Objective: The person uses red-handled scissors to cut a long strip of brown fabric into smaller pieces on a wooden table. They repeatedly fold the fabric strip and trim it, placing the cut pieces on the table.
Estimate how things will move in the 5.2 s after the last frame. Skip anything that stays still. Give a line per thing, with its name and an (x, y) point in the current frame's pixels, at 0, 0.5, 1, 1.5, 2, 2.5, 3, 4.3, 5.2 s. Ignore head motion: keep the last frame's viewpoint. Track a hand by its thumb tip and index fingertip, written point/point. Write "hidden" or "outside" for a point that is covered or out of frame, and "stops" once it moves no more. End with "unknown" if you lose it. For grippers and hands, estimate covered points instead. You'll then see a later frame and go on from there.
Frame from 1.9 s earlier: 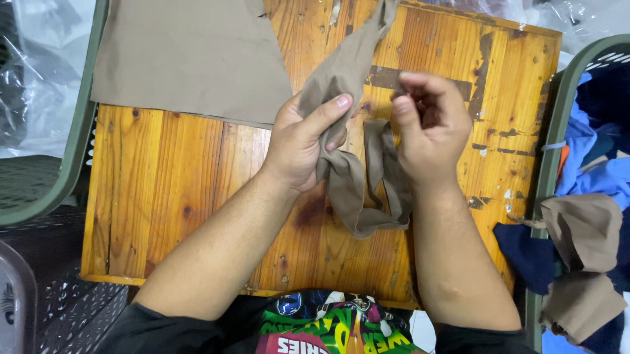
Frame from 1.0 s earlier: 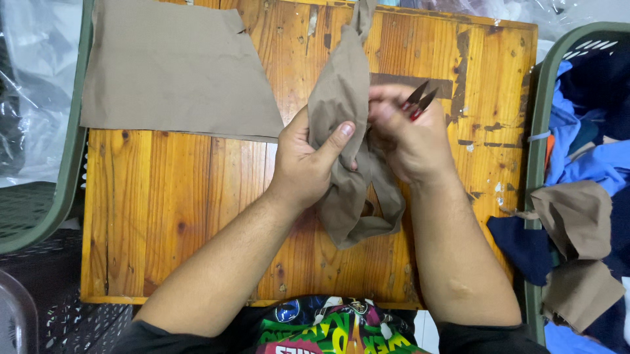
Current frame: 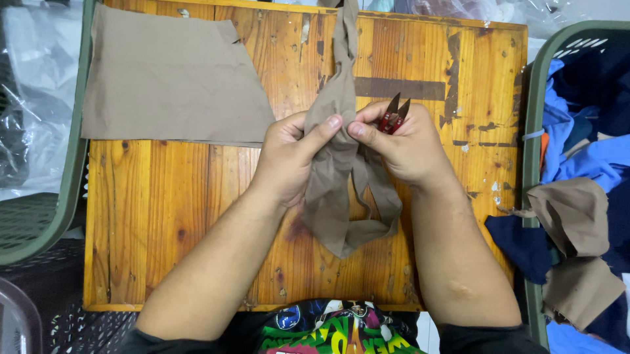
long brown fabric strip: (335, 152) (329, 149) (323, 149) (322, 148) (323, 148) (305, 146) (313, 153) (317, 161) (312, 163)
red-handled thread snips: (393, 117) (392, 111) (390, 110) (396, 108) (396, 106) (347, 127) (347, 124) (353, 125) (354, 127)
left hand: (341, 116)/(343, 123) (315, 109)/(322, 116) (306, 107)/(313, 118) (302, 108)/(307, 117) (304, 110)/(308, 116) (278, 103)/(283, 104) (304, 114)/(272, 86) (311, 116)/(286, 85) (314, 117)/(298, 92)
right hand: (346, 127)/(350, 123) (356, 113)/(346, 105) (354, 106)/(349, 117) (358, 106)/(353, 106) (358, 104)/(355, 102) (347, 126)/(334, 122) (344, 126)/(338, 117) (337, 130)/(340, 117) (336, 130)/(341, 117)

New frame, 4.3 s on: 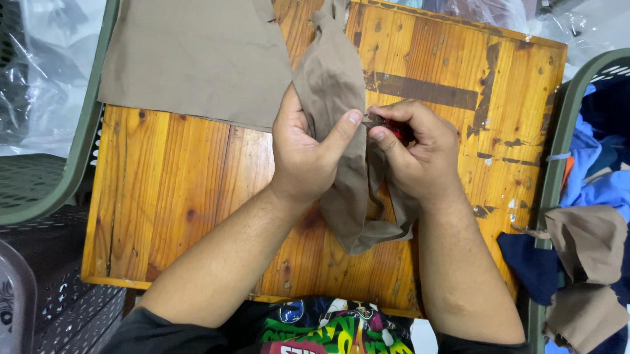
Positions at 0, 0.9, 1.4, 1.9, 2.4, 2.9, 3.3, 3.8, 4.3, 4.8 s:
long brown fabric strip: (351, 157) (346, 159) (345, 158) (347, 159) (348, 160) (344, 156) (344, 158) (357, 159) (361, 161) (373, 169)
red-handled thread snips: (390, 125) (392, 126) (399, 124) (395, 125) (395, 125) (405, 123) (399, 125) (419, 128) (440, 117) (440, 117)
left hand: (354, 110)/(331, 73) (357, 111)/(342, 83) (356, 109)/(341, 82) (359, 111)/(341, 80) (360, 108)/(345, 83) (360, 109)/(346, 90) (359, 110)/(348, 80) (366, 115)/(358, 95) (368, 122)/(348, 82) (390, 137)/(393, 111)
right hand: (373, 128)/(377, 115) (372, 128)/(378, 115) (380, 128)/(388, 111) (375, 126)/(384, 112) (376, 124)/(386, 110) (388, 121)/(394, 110) (381, 127)/(385, 111) (377, 123)/(381, 120) (409, 107)/(404, 79) (401, 109)/(401, 112)

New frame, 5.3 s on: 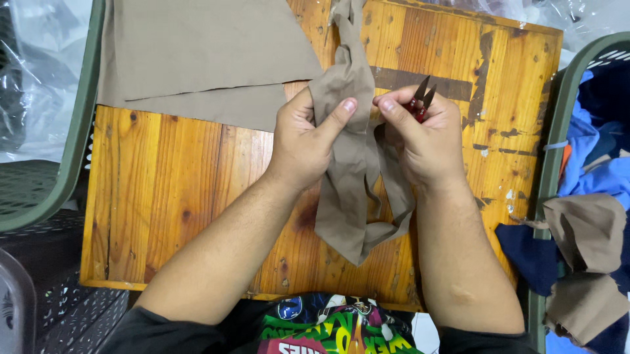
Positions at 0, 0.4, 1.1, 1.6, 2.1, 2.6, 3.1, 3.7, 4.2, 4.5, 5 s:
long brown fabric strip: (349, 152) (353, 150) (356, 153) (351, 148) (351, 152) (350, 155) (350, 153) (365, 145) (349, 162) (342, 168) (332, 146)
red-handled thread snips: (419, 104) (421, 101) (419, 112) (388, 117) (387, 120) (386, 122) (423, 100) (410, 106) (386, 124) (376, 131) (368, 143)
flat brown fabric panel: (207, 39) (207, 39) (207, 39) (207, 39) (207, 39) (207, 39) (207, 39) (207, 39) (201, 53) (190, 61) (190, 61)
left hand: (354, 93)/(353, 88) (362, 111)/(340, 85) (368, 132)/(335, 84) (352, 113)/(326, 80) (348, 115)/(324, 80) (354, 117)/(327, 81) (355, 121)/(327, 81) (332, 89)/(337, 91) (280, 138)/(262, 102) (306, 69)/(325, 109) (314, 9)/(283, 10)
right hand: (384, 98)/(384, 97) (389, 93)/(385, 94) (440, 91)/(398, 93) (373, 121)/(374, 108) (369, 122)/(374, 113) (366, 123)/(373, 114) (410, 87)/(404, 78) (374, 104)/(385, 82) (341, 139)/(355, 83) (326, 149)/(338, 75) (329, 167)/(326, 118)

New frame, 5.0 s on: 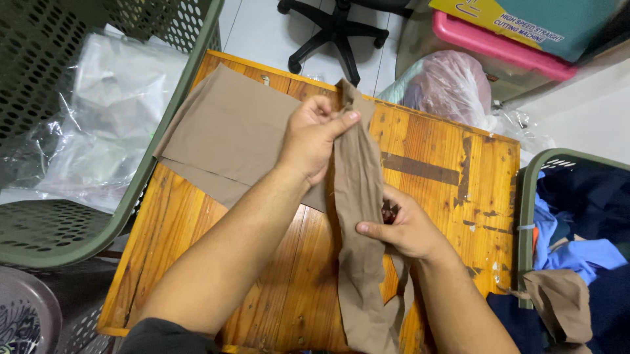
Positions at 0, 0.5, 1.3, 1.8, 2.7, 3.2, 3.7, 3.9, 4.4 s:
long brown fabric strip: (360, 211) (355, 209) (380, 200) (373, 198) (377, 198) (378, 200) (372, 200) (373, 201) (374, 192)
red-handled thread snips: (389, 211) (388, 233) (424, 156) (414, 174) (424, 167) (430, 163) (459, 151) (468, 153) (510, 154)
left hand: (357, 114)/(333, 110) (324, 103)/(323, 74) (390, 169)/(395, 156) (383, 168)/(386, 137) (390, 161)/(392, 138) (394, 170)/(390, 120) (383, 170)/(378, 110) (386, 171)/(379, 108) (362, 137)/(350, 89)
right hand: (356, 228)/(355, 188) (364, 257)/(355, 224) (407, 152)/(409, 143) (384, 170)/(389, 168) (399, 156)/(398, 153) (413, 151)/(407, 151) (444, 142)/(438, 143) (456, 142)/(451, 142) (502, 141)/(495, 143)

